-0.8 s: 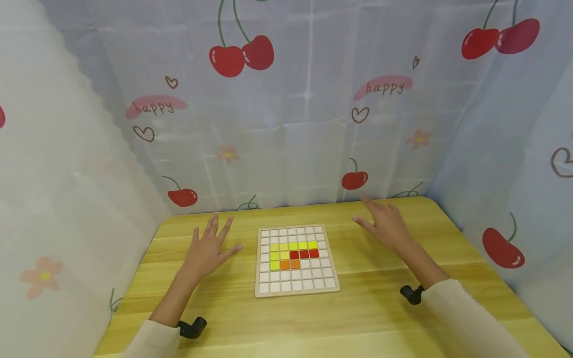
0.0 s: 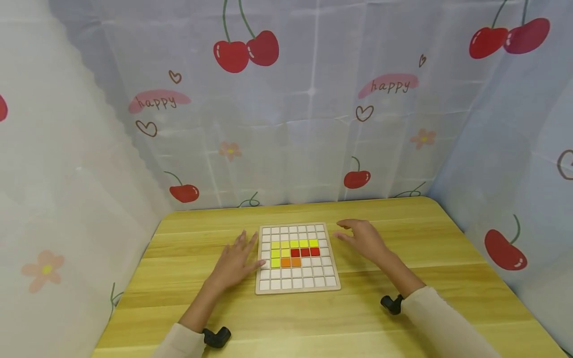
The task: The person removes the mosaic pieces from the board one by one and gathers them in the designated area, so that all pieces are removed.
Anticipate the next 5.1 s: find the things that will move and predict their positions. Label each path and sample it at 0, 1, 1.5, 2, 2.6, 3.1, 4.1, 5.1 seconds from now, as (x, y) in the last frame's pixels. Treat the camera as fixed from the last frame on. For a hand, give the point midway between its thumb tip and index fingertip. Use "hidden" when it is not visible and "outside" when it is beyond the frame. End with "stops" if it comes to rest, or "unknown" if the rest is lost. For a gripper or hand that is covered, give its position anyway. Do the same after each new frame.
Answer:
right hand: (338, 230) (325, 236) (321, 239) (319, 241) (319, 242) (319, 242) (319, 241) (323, 237)

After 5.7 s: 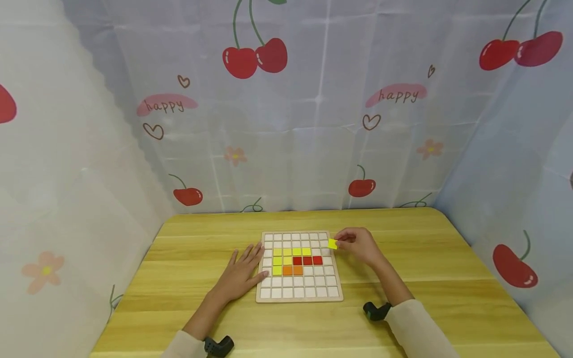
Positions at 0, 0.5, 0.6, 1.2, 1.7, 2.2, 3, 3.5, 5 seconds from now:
yellow square mosaic tile: (333, 244) (339, 242) (341, 243) (350, 242) (359, 245) stops
right hand: (338, 242) (345, 241) (347, 240) (355, 238) (364, 242) (365, 244) (365, 240) (355, 236) (325, 255)

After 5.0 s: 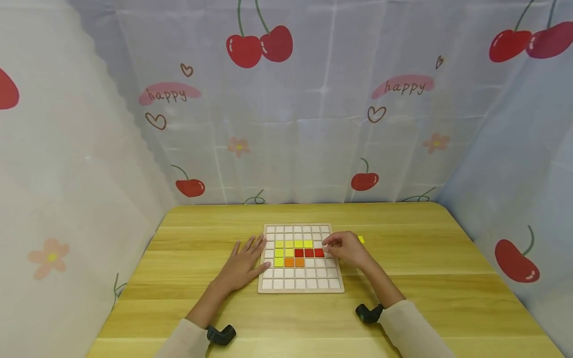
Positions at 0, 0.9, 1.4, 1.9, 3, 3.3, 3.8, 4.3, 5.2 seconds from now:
red square mosaic tile: (319, 253) (319, 253) (318, 252) (319, 253) (321, 252) (322, 250) (325, 245) (329, 241) (339, 236)
right hand: (327, 248) (325, 251) (325, 251) (325, 251) (325, 250) (326, 249) (330, 243) (335, 239) (344, 233)

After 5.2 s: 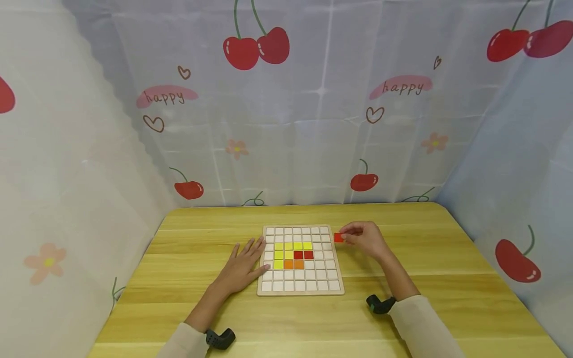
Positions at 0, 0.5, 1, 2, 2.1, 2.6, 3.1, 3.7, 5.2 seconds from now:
red square mosaic tile: (338, 238) (346, 234) (355, 231) (368, 235) (369, 236) (368, 239) stops
right hand: (344, 235) (352, 231) (360, 229) (374, 231) (374, 232) (374, 235) (373, 237) (373, 237) (367, 227)

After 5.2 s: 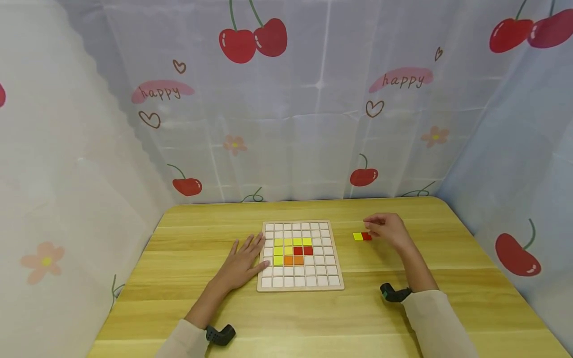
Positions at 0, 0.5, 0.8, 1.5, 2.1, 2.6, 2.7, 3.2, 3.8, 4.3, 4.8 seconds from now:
yellow square mosaic tile: (307, 241) (307, 241) (307, 241) (307, 241) (307, 241) (307, 241) (307, 241) (307, 241) (308, 242) (314, 239) (322, 242)
right hand: (367, 223) (350, 227) (340, 232) (321, 239) (313, 240) (312, 242) (312, 241) (312, 240) (312, 240) (318, 237) (325, 239)

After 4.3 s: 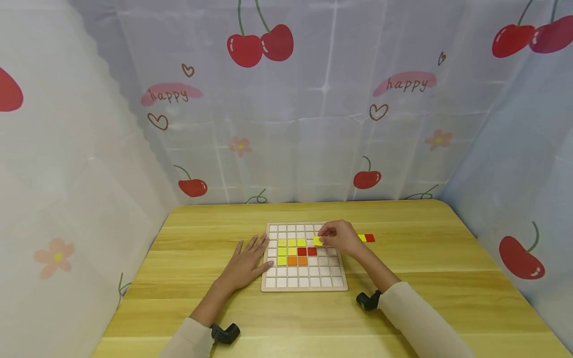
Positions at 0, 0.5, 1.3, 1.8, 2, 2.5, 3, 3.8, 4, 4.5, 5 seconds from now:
yellow square mosaic tile: (318, 241) (325, 243) (342, 236) (350, 233) (355, 231) (365, 230) (374, 231) (380, 235) stops
right hand: (321, 239) (329, 240) (346, 232) (355, 229) (361, 228) (371, 226) (380, 228) (385, 232) stops

